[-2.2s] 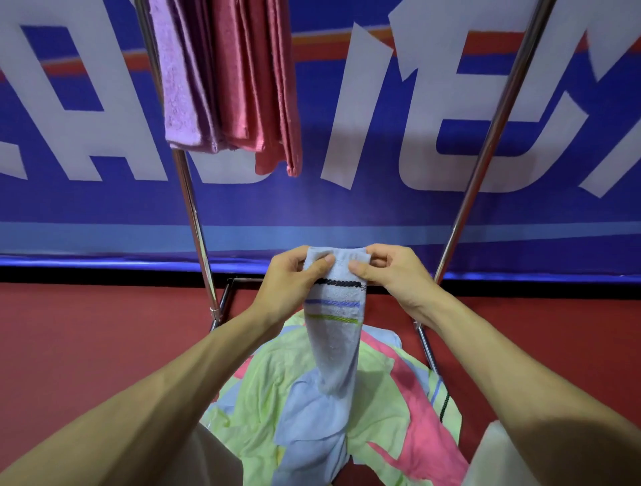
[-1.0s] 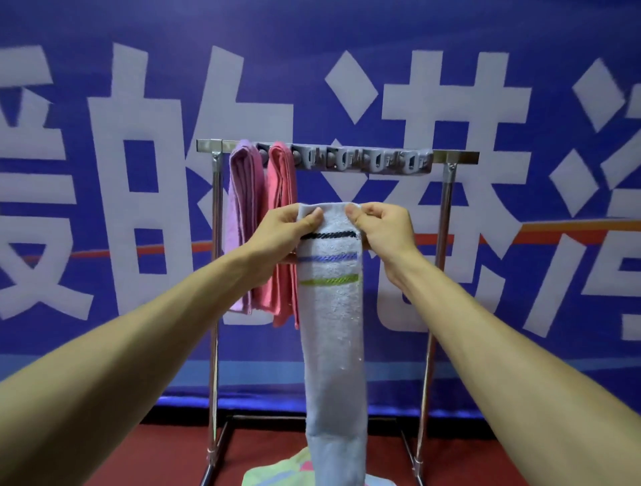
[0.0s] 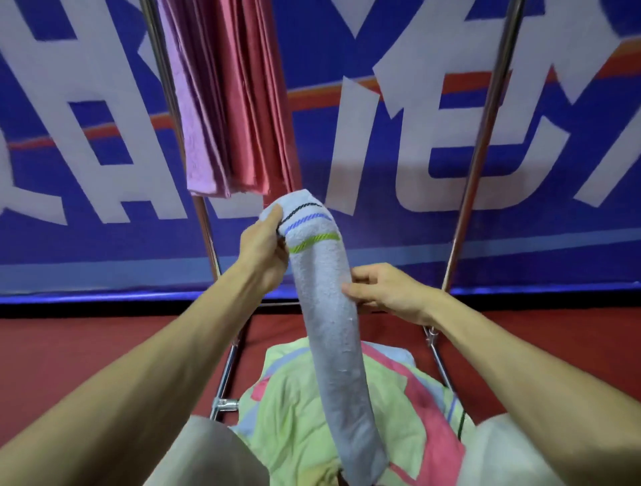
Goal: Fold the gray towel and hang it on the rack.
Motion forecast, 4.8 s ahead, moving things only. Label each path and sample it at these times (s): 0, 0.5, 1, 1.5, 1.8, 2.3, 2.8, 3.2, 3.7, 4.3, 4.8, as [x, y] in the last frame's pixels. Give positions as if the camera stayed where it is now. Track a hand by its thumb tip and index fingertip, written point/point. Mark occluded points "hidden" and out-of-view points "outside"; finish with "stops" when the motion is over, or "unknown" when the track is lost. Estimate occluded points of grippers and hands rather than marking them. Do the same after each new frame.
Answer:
gray towel with colored stripes: [333, 336] [346, 352] [350, 340] [352, 332] [353, 335] [325, 326] [347, 315] [363, 319] [334, 335] [349, 331] [365, 332]
left hand: [282, 211]/[292, 214] [280, 264]/[282, 256] [281, 281]/[282, 274] [325, 275]/[330, 294] [329, 265]/[326, 269] [294, 247]/[296, 253] [294, 257]/[305, 272] [333, 279]/[329, 285] [318, 264]/[321, 271] [328, 270]/[323, 265] [339, 279]/[343, 287]
right hand: [340, 285]/[335, 293] [343, 298]/[343, 303] [342, 285]/[338, 286] [352, 283]/[341, 275] [358, 278]/[356, 282] [334, 301]/[333, 313] [345, 264]/[342, 277] [364, 264]/[362, 275] [357, 274]/[349, 284] [355, 272]/[350, 273] [365, 271]/[361, 270]

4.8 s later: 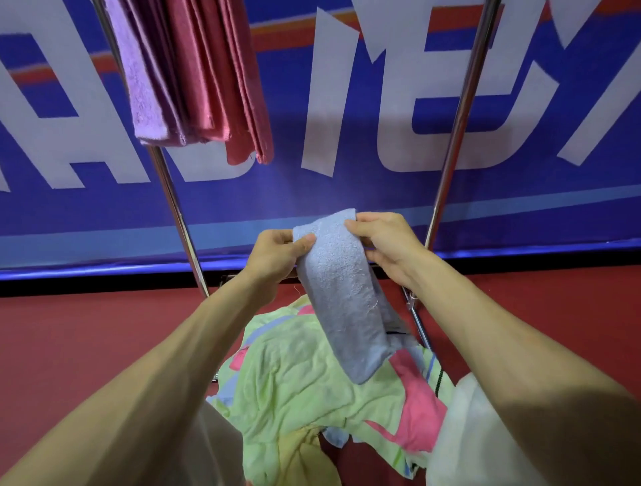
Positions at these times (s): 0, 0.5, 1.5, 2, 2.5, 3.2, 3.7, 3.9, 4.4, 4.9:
gray towel with colored stripes: [343, 291] [317, 295] [303, 265] [330, 141] outside [272, 7] [283, 23] [279, 18] [272, 64] [272, 64]
left hand: [314, 236]/[318, 244] [312, 222]/[316, 238] [306, 205]/[302, 223] outside outside outside outside outside outside [336, 174]/[352, 169]
right hand: [342, 226]/[338, 225] [342, 225]/[350, 252] [338, 197]/[337, 209] outside outside outside outside outside outside [393, 153]/[386, 156]

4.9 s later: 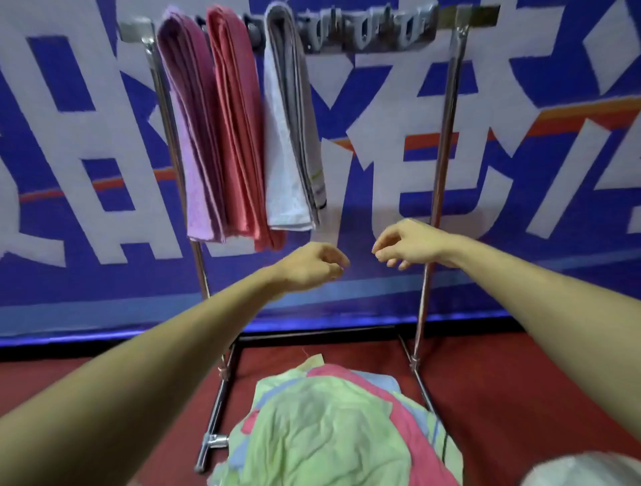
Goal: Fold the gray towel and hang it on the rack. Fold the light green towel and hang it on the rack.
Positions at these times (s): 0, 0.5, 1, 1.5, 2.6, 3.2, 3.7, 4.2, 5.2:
light green towel: [322, 436] [322, 436] [322, 436] [339, 397] [337, 394] [305, 377] [299, 384] [307, 392] [314, 395]
left hand: [336, 271]/[348, 267] [349, 371]/[358, 372] [353, 398]/[365, 403] [341, 387]/[352, 391] [338, 312]/[334, 328] [279, 275]/[290, 283] [262, 292]/[272, 291] [292, 309]/[293, 312] [310, 318]/[315, 322]
right hand: [377, 254]/[373, 254] [389, 368]/[386, 371] [395, 412]/[394, 414] [382, 399]/[385, 405] [332, 310]/[348, 303] [342, 348]/[355, 349] [339, 341]/[343, 334] [324, 330]/[328, 324] [316, 321]/[327, 323]

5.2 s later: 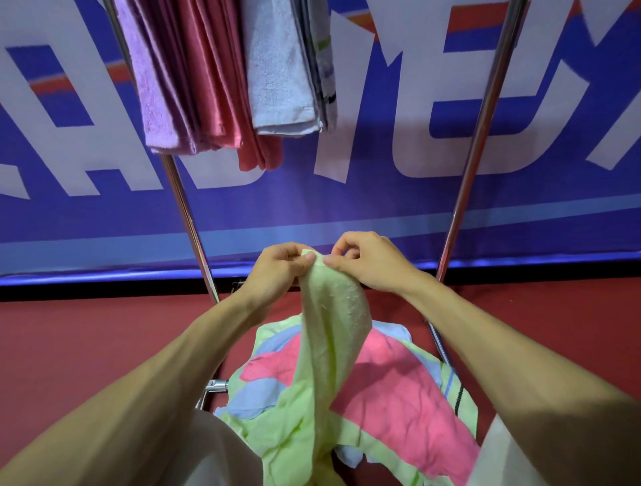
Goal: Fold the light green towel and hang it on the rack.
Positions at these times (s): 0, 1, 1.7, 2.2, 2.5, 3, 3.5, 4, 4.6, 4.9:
light green towel: [316, 371] [305, 353] [307, 306] [319, 254] [329, 273] [340, 353] [336, 363] [337, 373] [343, 368] [341, 368]
left hand: [312, 255]/[319, 261] [284, 231]/[287, 240] [248, 145]/[244, 132] [174, 13]/outside [243, 77]/[250, 81] [297, 240]/[301, 247] [314, 243]/[315, 246] [327, 260]/[338, 259] [320, 256]/[318, 218] [329, 269]/[325, 262]
right hand: [321, 259]/[336, 262] [358, 275]/[373, 276] [372, 111]/[379, 108] outside [384, 43]/[383, 55] [367, 245]/[368, 246] [343, 253]/[340, 257] [339, 251]/[331, 262] [343, 256]/[338, 258] [346, 251]/[345, 255]

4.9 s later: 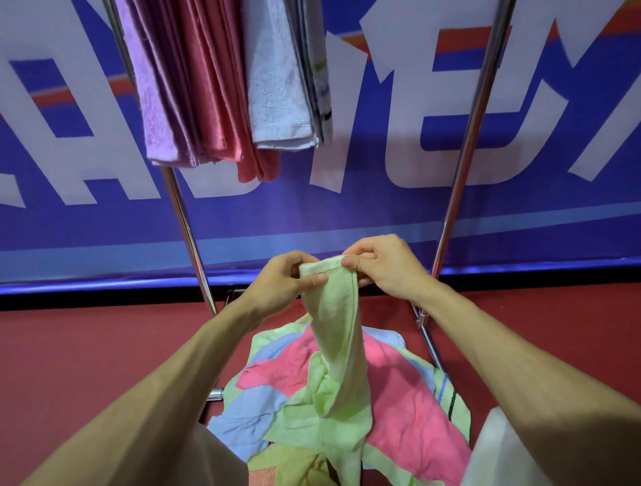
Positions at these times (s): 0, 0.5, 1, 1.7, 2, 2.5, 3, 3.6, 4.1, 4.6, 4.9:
light green towel: [338, 373] [327, 369] [338, 214] [342, 171] [332, 220] [334, 295] [331, 338] [337, 332] [349, 339] [343, 337] [334, 325]
left hand: [325, 276]/[322, 270] [318, 242]/[313, 237] outside outside outside [318, 109]/[331, 125] [292, 220]/[300, 222] [257, 221]/[267, 220] [304, 240]/[339, 264] [320, 255]/[326, 251] [307, 233]/[305, 233]
right hand: [342, 259]/[341, 263] [333, 230]/[332, 223] outside outside outside [342, 109]/[338, 100] [331, 249]/[315, 276] [345, 284]/[343, 286] [341, 242]/[343, 234] [351, 238]/[346, 253] [353, 232]/[324, 265]

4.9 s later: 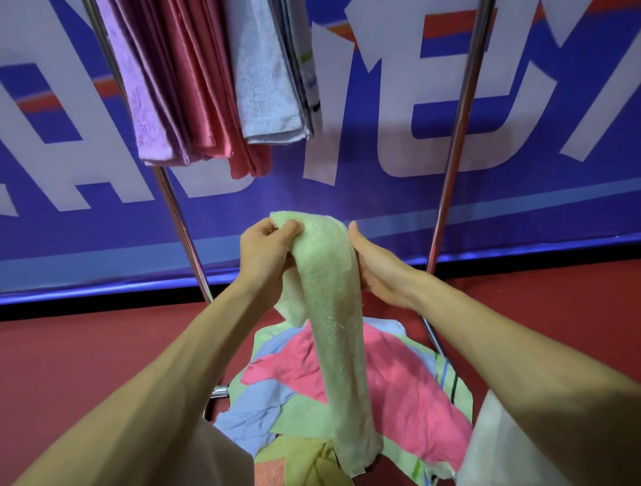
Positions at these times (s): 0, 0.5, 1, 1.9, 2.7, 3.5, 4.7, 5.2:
light green towel: [334, 316] [322, 307] [350, 291] [359, 307] [300, 199] [375, 3] outside outside
left hand: [302, 226]/[300, 226] [255, 228]/[249, 227] [297, 232]/[315, 249] [345, 239]/[349, 250] [347, 1]/[351, 40] outside outside outside
right hand: [348, 223]/[320, 257] [325, 265]/[321, 264] [343, 227]/[335, 226] [371, 223]/[371, 218] [362, 83]/[383, 90] outside outside outside

